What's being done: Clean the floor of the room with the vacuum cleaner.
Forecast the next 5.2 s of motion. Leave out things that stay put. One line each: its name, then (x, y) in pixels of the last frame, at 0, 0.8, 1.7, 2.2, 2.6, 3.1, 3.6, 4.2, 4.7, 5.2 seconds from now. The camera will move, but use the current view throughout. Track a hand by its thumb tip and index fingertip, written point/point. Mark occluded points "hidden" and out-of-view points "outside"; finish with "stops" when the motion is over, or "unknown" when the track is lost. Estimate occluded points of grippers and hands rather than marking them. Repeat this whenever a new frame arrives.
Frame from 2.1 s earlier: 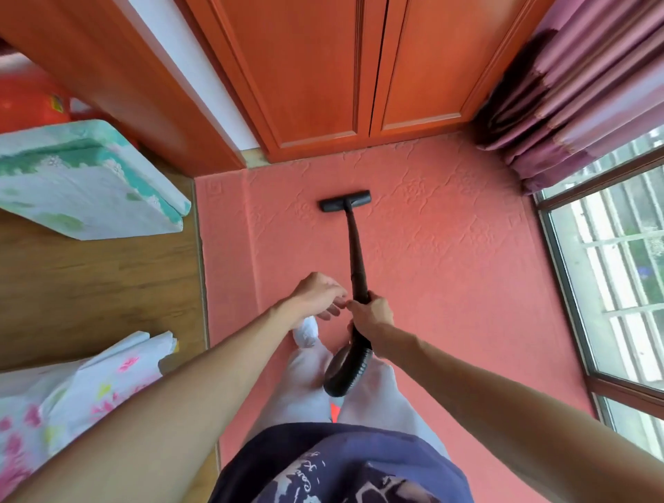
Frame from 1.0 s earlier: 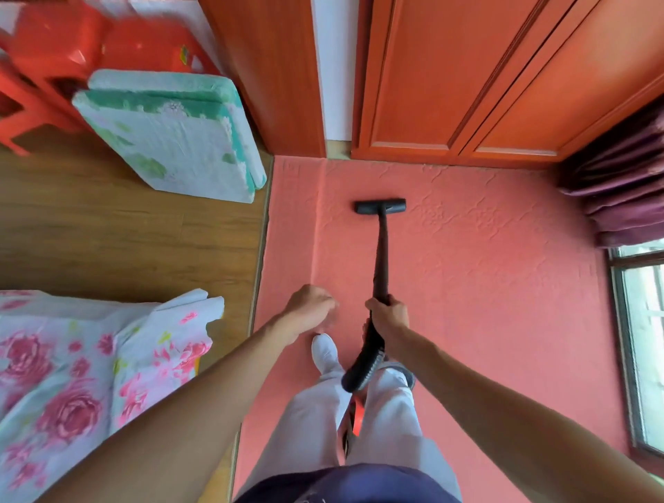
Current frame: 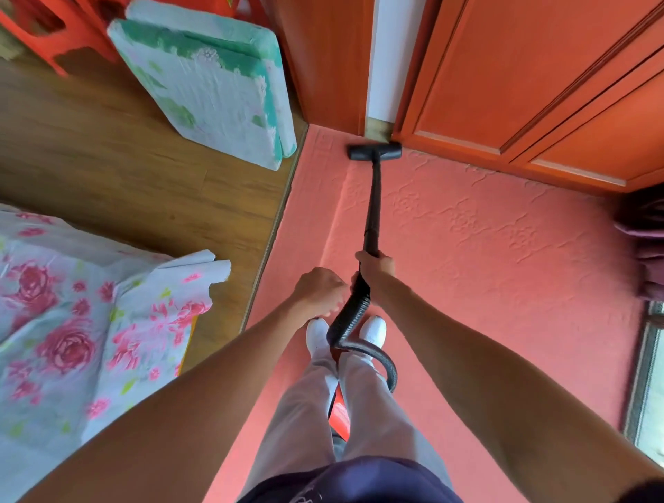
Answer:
black vacuum wand with floor head: (373, 207) (349, 264) (317, 196) (343, 281) (327, 384) (349, 378) (353, 338) (435, 374) (448, 433) (495, 453)
left hand: (340, 290)/(343, 297) (332, 305)/(333, 315) (229, 234)/(234, 241) (282, 276)/(281, 283) (257, 404)/(247, 416) (274, 405)/(267, 412) (354, 332)/(348, 343) (410, 337)/(401, 350) (482, 455)/(470, 461) (484, 449)/(473, 455)
right hand: (354, 259)/(355, 260) (343, 333)/(342, 329) (281, 234)/(285, 241) (297, 342)/(296, 350) (223, 476)/(217, 481) (273, 406)/(263, 406) (305, 365)/(285, 369) (424, 397)/(414, 391) (448, 466)/(440, 462) (483, 449)/(466, 441)

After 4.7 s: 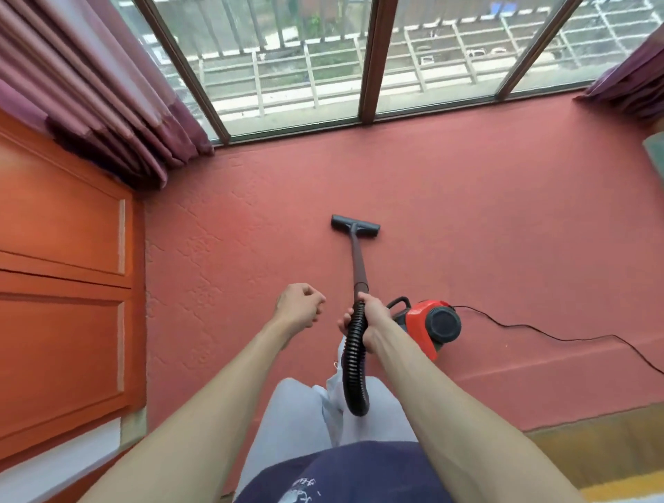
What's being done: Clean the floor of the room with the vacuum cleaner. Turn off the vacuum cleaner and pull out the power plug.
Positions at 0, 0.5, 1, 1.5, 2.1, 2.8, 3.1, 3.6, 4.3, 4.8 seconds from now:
black vacuum wand with floor head: (358, 263) (356, 221) (320, 241) (314, 247) (306, 236) stops
red canister vacuum cleaner: (425, 327) (425, 327) (425, 327) (425, 327) (425, 327) (425, 327) (425, 327) (425, 327) (424, 334) (418, 308)
left hand: (315, 299)/(325, 303) (320, 284)/(330, 288) (271, 308)/(269, 299) (252, 335)/(245, 317) (275, 335)/(278, 328) (369, 370)/(372, 373) (404, 346)/(408, 350) (401, 309)/(402, 308) (409, 306)/(400, 310) (418, 305)/(417, 303)
right hand: (351, 296)/(351, 304) (336, 263)/(342, 269) (266, 303)/(271, 303) (266, 327)/(268, 324) (285, 330)/(283, 326) (415, 389)/(412, 377) (425, 354)/(421, 345) (423, 318)/(419, 310) (429, 315)/(426, 312) (447, 325)/(446, 320)

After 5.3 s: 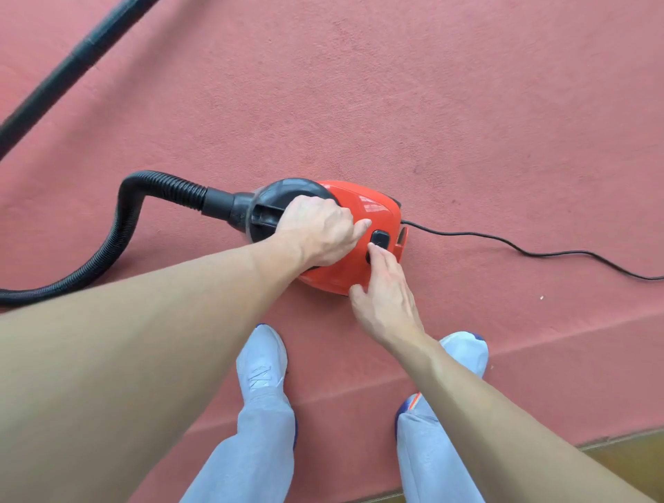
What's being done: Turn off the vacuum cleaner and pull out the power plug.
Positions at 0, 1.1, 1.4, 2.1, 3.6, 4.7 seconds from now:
left hand: (372, 216)/(335, 225) (315, 113)/(319, 126) unknown
right hand: (361, 283)/(374, 239) (460, 193)/(438, 166) unknown

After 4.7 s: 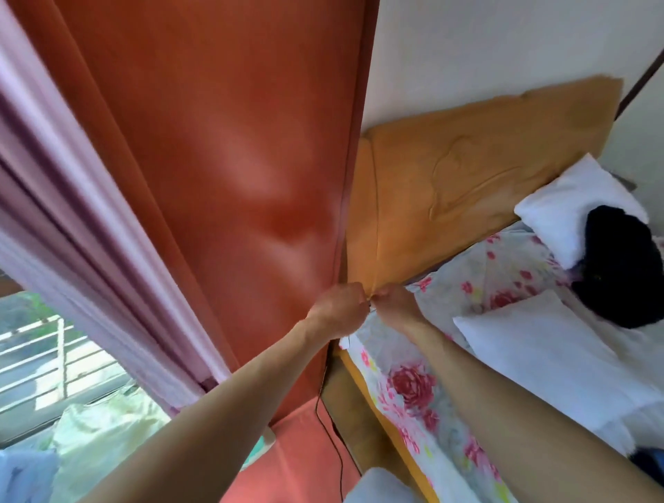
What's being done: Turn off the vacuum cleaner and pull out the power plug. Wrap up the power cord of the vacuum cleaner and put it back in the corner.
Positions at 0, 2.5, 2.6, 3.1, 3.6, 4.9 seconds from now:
black power cord with plug: (332, 441) (317, 288) (319, 284) (379, 370) outside hidden
left hand: (362, 298)/(361, 301) (339, 309)/(343, 305) (344, 313)/(350, 308) (363, 315)/(369, 325) outside outside
right hand: (377, 295)/(372, 304) (314, 289)/(311, 294) (319, 287)/(317, 293) (349, 315)/(351, 328) outside unknown

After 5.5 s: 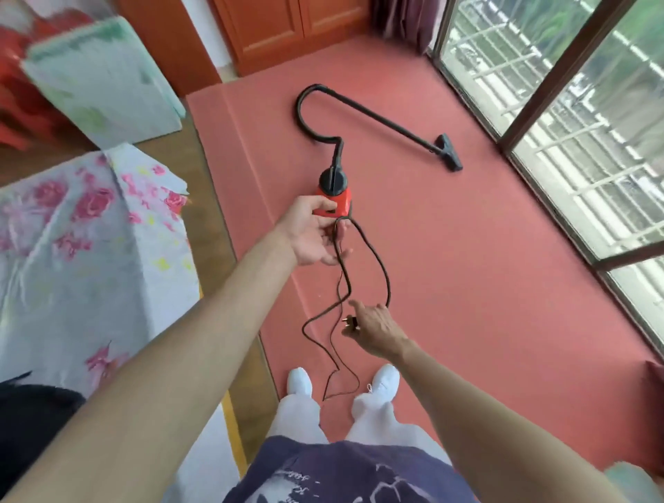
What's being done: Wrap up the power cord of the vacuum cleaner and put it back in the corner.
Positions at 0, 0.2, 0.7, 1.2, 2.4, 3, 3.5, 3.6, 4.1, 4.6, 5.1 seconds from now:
black power cord with plug: (348, 285) (374, 252) (299, 215) (244, 196) (291, 151) (295, 116) (277, 133) (285, 136) (317, 136) (318, 193) (331, 181)
left hand: (339, 211)/(356, 221) (347, 164)/(354, 167) (250, 122)/(259, 129) (213, 232)/(226, 228) (251, 125)/(257, 128) (261, 21)/(261, 29) (255, 127)/(256, 140) (268, 141)/(266, 150) (317, 162)/(319, 160) (309, 194)/(312, 192) (327, 164)/(331, 169)
right hand: (344, 327)/(351, 302) (332, 313)/(338, 290) (314, 272)/(327, 278) (235, 130)/(251, 148) (347, 163)/(340, 160) (314, 158)/(307, 157) (310, 119)/(303, 109) (307, 118)/(303, 107) (307, 109)/(301, 111) (320, 184)/(328, 181) (328, 175)/(327, 185)

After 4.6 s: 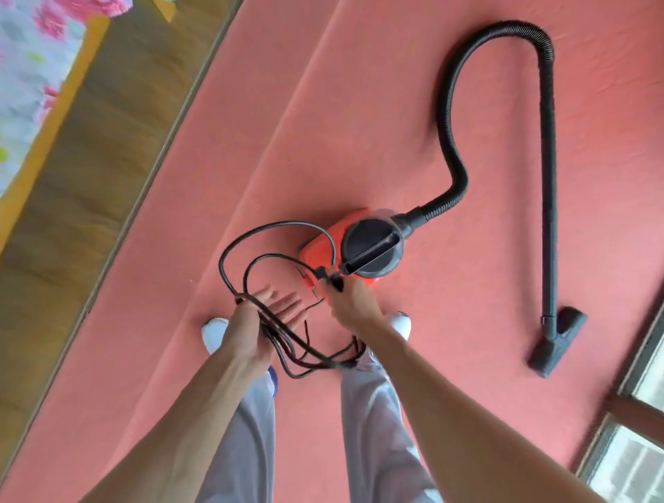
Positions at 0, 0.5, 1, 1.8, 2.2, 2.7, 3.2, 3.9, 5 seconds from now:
black vacuum wand with floor head: (549, 192) (549, 192) (549, 192) (549, 192) (549, 192) (549, 192) (548, 200) (662, 118) hidden
red canister vacuum cleaner: (351, 250) (351, 250) (355, 254) (338, 258) (354, 233) (451, 215) (462, 220) (475, 213) (644, 204)
black power cord with plug: (290, 309) (340, 309) (374, 265) (368, 261) (425, 211) (530, 185) (531, 200) (592, 167) hidden
left hand: (276, 289)/(281, 296) (371, 270)/(370, 277) (407, 234)/(409, 238) (384, 242)/(370, 238) (436, 190)/(423, 197) (541, 161)/(516, 167) (545, 178)/(520, 179) (597, 149)/(599, 148) unknown
right hand: (322, 282)/(335, 304) (351, 285)/(336, 287) (393, 237)/(381, 247) (440, 277)/(430, 284) (529, 230)/(519, 240) (583, 201)/(576, 205) (542, 211)/(558, 204) (660, 130)/outside unknown

